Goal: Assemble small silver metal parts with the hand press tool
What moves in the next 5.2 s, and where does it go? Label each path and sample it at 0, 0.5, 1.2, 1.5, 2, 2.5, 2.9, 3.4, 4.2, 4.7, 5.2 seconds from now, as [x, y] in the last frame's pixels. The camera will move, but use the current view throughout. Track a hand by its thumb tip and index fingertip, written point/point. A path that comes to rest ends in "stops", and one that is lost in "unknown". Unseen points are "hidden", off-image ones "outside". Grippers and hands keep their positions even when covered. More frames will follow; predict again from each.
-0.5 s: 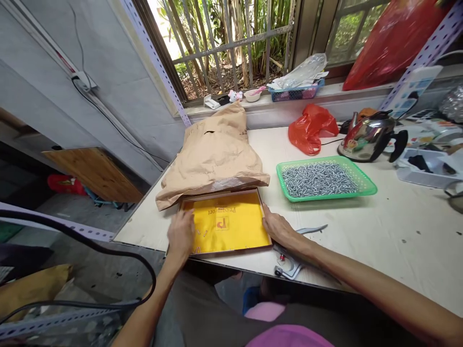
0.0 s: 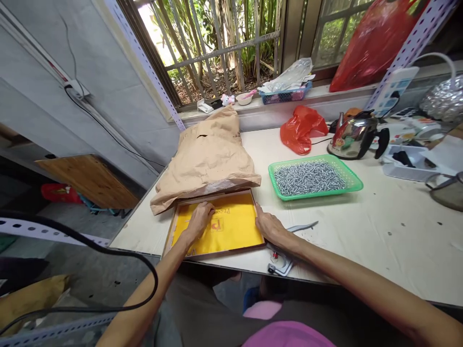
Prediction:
silver hand press pliers: [286, 256] [286, 256] [287, 243] [291, 242] [292, 242] [291, 241] [291, 242] [305, 238] [290, 240] [290, 246] [287, 254]
left hand: [212, 210]/[214, 212] [202, 225]/[203, 226] [284, 251]/[277, 257] [292, 255]/[282, 262] [294, 257]/[281, 264] [294, 257]/[282, 263] [287, 252]/[281, 258] [308, 250]/[308, 225] [319, 264]/[321, 249] [341, 299]/[334, 270] [316, 288]/[313, 265]
right hand: [260, 219]/[256, 205] [261, 221]/[259, 206] [316, 259]/[315, 260] [318, 254]/[318, 255] [319, 254]/[319, 253] [310, 252]/[304, 223] [312, 248]/[305, 231] [321, 254]/[317, 229] [319, 244]/[319, 235] [283, 253]/[284, 255] [290, 212]/[288, 213]

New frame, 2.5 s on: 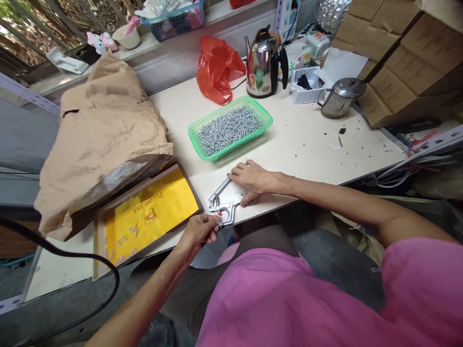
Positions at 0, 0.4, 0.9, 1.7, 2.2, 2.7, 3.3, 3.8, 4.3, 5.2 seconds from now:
silver hand press pliers: [227, 201] [227, 202] [238, 193] [225, 201] [226, 206] [226, 214] [226, 214] [226, 214] [226, 214] [229, 201]
left hand: [226, 217]/[219, 226] [220, 215]/[218, 222] [239, 203]/[235, 182] [246, 212]/[247, 198] [264, 229]/[258, 210] [239, 235]/[237, 217] [117, 216]/[117, 218] unknown
right hand: [240, 204]/[232, 181] [240, 201]/[233, 188] [249, 202]/[243, 182] [244, 195]/[245, 187] [217, 217]/[220, 218] [201, 182]/[201, 183] [223, 171]/[223, 165] [237, 185]/[234, 183] [236, 192]/[231, 193] [244, 198]/[245, 202]

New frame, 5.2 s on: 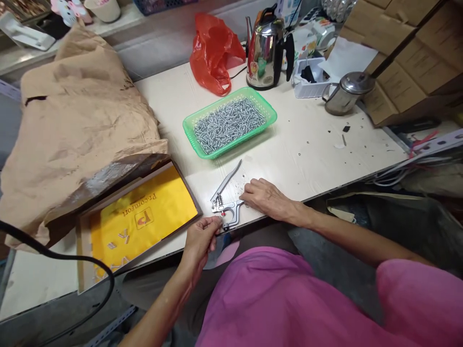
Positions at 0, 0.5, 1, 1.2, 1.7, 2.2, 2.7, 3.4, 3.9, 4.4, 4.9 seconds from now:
silver hand press pliers: [229, 201] [230, 201] [230, 201] [230, 201] [230, 201] [237, 195] [237, 197] [228, 206] [228, 213] [225, 218] [225, 218]
left hand: [225, 219]/[222, 224] [228, 218]/[224, 223] [232, 220]/[225, 225] [231, 220]/[226, 225] [229, 219]/[225, 227] [243, 201]/[237, 179] [245, 197]/[242, 196] [262, 223]/[261, 206] [258, 257]/[259, 248] [114, 243]/[117, 249] [121, 247]/[123, 250]
right hand: [247, 199]/[248, 203] [247, 200]/[249, 203] [246, 207]/[235, 181] [248, 206]/[232, 179] [247, 202]/[241, 185] [251, 202]/[240, 182] [249, 194]/[252, 194] [238, 176]/[240, 176] [219, 229]/[222, 232] [218, 141]/[216, 130] [248, 202]/[246, 201]

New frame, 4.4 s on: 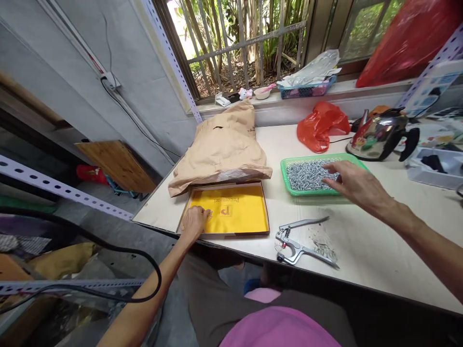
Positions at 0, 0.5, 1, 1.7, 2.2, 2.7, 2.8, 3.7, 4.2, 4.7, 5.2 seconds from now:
silver hand press pliers: [295, 244] [295, 244] [299, 233] [306, 233] [307, 231] [309, 230] [310, 230] [308, 230] [327, 233] [323, 236] [305, 237]
left hand: [207, 209]/[204, 214] [208, 214]/[205, 217] [247, 216]/[242, 216] [300, 241]/[290, 250] [300, 243]/[291, 252] [304, 245]/[293, 250] [305, 245]/[293, 249] [307, 243]/[298, 243] [322, 243]/[323, 223] [325, 242]/[321, 234] [342, 277]/[343, 261]
right hand: [323, 177]/[322, 169] [327, 240]/[322, 240] [318, 252]/[319, 249] [329, 242]/[327, 245] [330, 243]/[327, 245] [331, 245]/[329, 245] [327, 247]/[326, 235] [324, 245]/[327, 228] [337, 247]/[336, 232] [337, 242]/[336, 241] [328, 215]/[329, 216]

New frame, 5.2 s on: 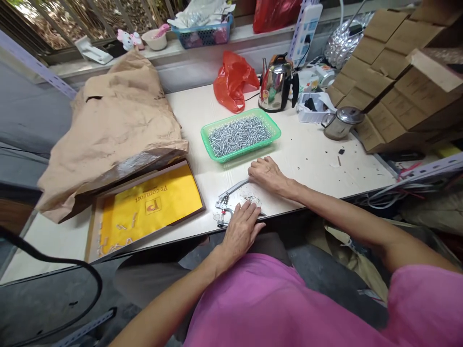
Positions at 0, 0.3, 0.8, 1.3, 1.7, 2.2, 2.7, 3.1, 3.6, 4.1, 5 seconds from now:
silver hand press pliers: [233, 204] [231, 205] [222, 213] [234, 200] [234, 203] [234, 202] [235, 202] [234, 202] [244, 199] [241, 198] [228, 207]
left hand: [263, 224]/[263, 210] [264, 242]/[266, 226] [127, 219]/[131, 226] [177, 207]/[175, 211] [228, 211]/[222, 219] [228, 213]/[219, 223] [227, 214]/[217, 224] [223, 213]/[217, 226] [244, 208]/[247, 189] [244, 201]/[241, 198] [259, 251]/[261, 238]
right hand: [248, 177]/[250, 177] [224, 219]/[228, 218] [222, 151]/[218, 150] [251, 211]/[250, 205] [254, 210]/[256, 212] [253, 209]/[256, 214] [250, 213]/[243, 183] [251, 207]/[248, 194] [253, 209]/[248, 190] [250, 197]/[252, 199] [220, 221]/[226, 222]

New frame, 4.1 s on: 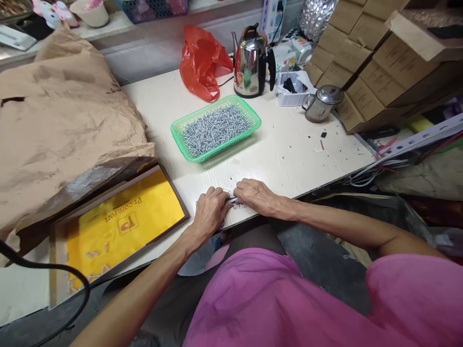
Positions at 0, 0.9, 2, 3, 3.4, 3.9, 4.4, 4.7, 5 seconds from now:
silver hand press pliers: [226, 201] [214, 214] [212, 211] [216, 208] [215, 208] [219, 208] [228, 207] [223, 209] [217, 207]
left hand: [230, 204]/[228, 200] [251, 256]/[252, 241] [129, 239]/[129, 239] [213, 223]/[206, 231] [212, 223]/[205, 233] [225, 220]/[223, 207] [235, 218]/[229, 202] [233, 213]/[229, 207] [226, 211]/[229, 202]
right hand: [236, 199]/[239, 199] [207, 230]/[214, 230] [217, 181]/[212, 176] [235, 216]/[232, 204] [233, 211]/[225, 189] [235, 211]/[220, 192] [239, 210]/[237, 198] [233, 208]/[238, 204] [233, 209]/[232, 193]

